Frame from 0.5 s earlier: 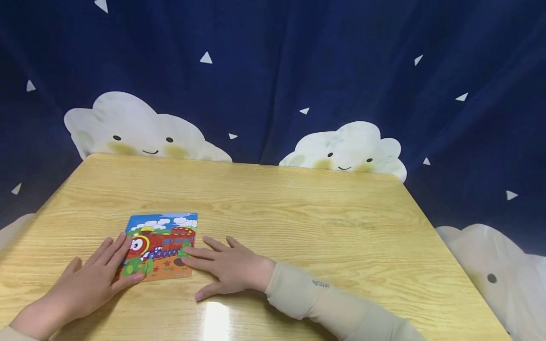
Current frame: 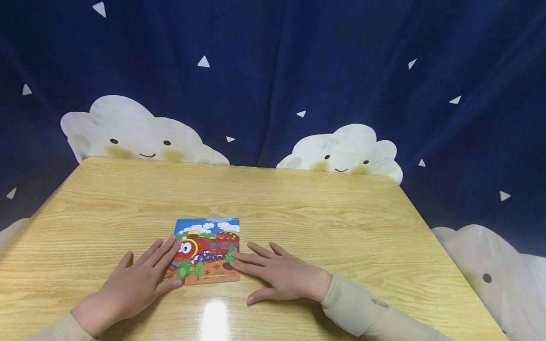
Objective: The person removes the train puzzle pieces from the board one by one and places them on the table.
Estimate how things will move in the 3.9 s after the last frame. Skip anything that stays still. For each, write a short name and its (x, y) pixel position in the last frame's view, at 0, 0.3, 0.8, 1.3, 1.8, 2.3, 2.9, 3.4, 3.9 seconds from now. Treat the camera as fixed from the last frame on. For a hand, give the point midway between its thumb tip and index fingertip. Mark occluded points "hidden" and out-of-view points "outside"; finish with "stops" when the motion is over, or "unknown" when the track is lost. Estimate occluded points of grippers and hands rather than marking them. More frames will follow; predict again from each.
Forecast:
train puzzle board: (205, 250) (230, 252) (259, 253) (270, 254) stops
puzzle piece with cloud and red roof: (228, 231) (228, 231) (228, 231) (228, 231) (228, 231) (228, 231) (285, 235) stops
left hand: (185, 262) (209, 264) (234, 264) unknown
right hand: (242, 280) (267, 283) (296, 285) (308, 284) (300, 247) (294, 231) stops

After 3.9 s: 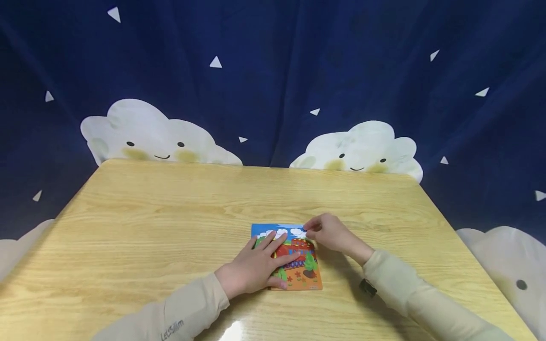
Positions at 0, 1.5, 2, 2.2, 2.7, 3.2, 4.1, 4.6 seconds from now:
puzzle piece with cloud and red roof: (299, 237) (302, 235) (340, 233) (361, 232) (384, 233) stops
right hand: (308, 232) (304, 232) (342, 230) (361, 230) (382, 232) (382, 232) (301, 230) (300, 232)

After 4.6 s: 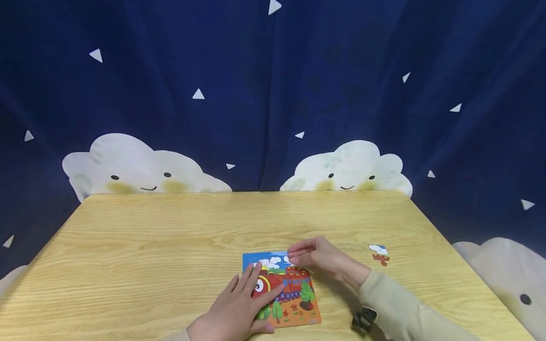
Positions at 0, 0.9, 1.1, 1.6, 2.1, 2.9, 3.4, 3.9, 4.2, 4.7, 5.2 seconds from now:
puzzle piece with cloud and blue tab: (276, 263) (275, 262) (283, 261) (329, 255) (356, 248) stops
corner puzzle piece with sky and chimney: (253, 262) (253, 262) (253, 262) (253, 262) (253, 262) (253, 262) (253, 262) (253, 262) (253, 262) (255, 260) (266, 260)
right hand: (292, 255) (279, 260) (286, 258) (330, 252) (357, 245) (356, 247) (327, 245) (273, 257) (268, 255) (255, 262) (268, 260)

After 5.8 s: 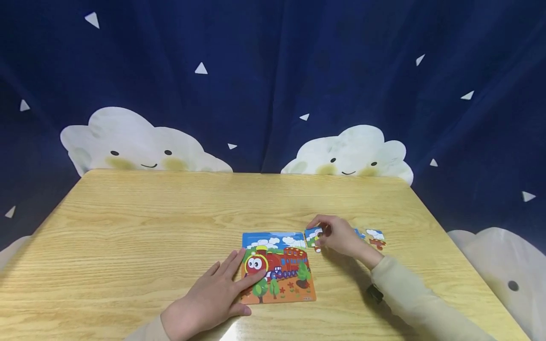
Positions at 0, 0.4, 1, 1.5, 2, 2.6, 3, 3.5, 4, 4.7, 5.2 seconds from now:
corner puzzle piece with sky and chimney: (317, 238) (330, 234) stops
puzzle piece with red carriage windows: (297, 265) (297, 265) (297, 265) (297, 265) (297, 265) (294, 260) (295, 260) (312, 258) (352, 257) (382, 256) (380, 255)
right hand: (314, 236) (329, 232) (328, 234) (311, 245) (301, 261) (301, 257) (298, 258) (314, 256) (352, 254) (386, 253) (385, 253)

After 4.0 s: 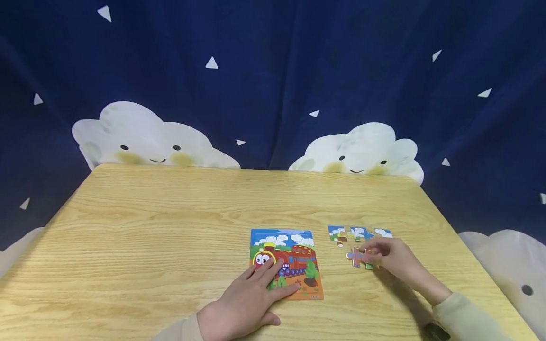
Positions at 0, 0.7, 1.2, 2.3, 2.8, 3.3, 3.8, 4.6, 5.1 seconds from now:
puzzle piece with red carriage windows: (361, 257) (391, 257) stops
red puzzle piece with blue wheels: (284, 260) (284, 260) (284, 260) (284, 260) (284, 260) (284, 258) (285, 259) (330, 258) (362, 254)
left hand: (294, 305) (293, 304) (293, 304) (279, 311) stops
right hand: (361, 253) (395, 253) (394, 253) (302, 247) (295, 246) (291, 245) (285, 253) (330, 253) (364, 249)

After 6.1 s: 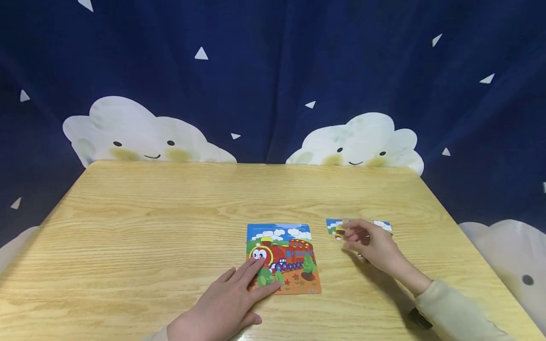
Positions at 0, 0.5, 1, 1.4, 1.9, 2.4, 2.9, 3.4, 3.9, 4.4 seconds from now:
puzzle piece with train face: (259, 256) (259, 256) (259, 256) (259, 256) (258, 259) (288, 254) (329, 250) (343, 248) (341, 249) hidden
left hand: (276, 302) (274, 303) (273, 315) stops
right hand: (345, 237) (291, 244) (278, 244) (271, 246) (263, 254) (297, 248) (337, 244) (349, 243) (348, 242) (320, 260)

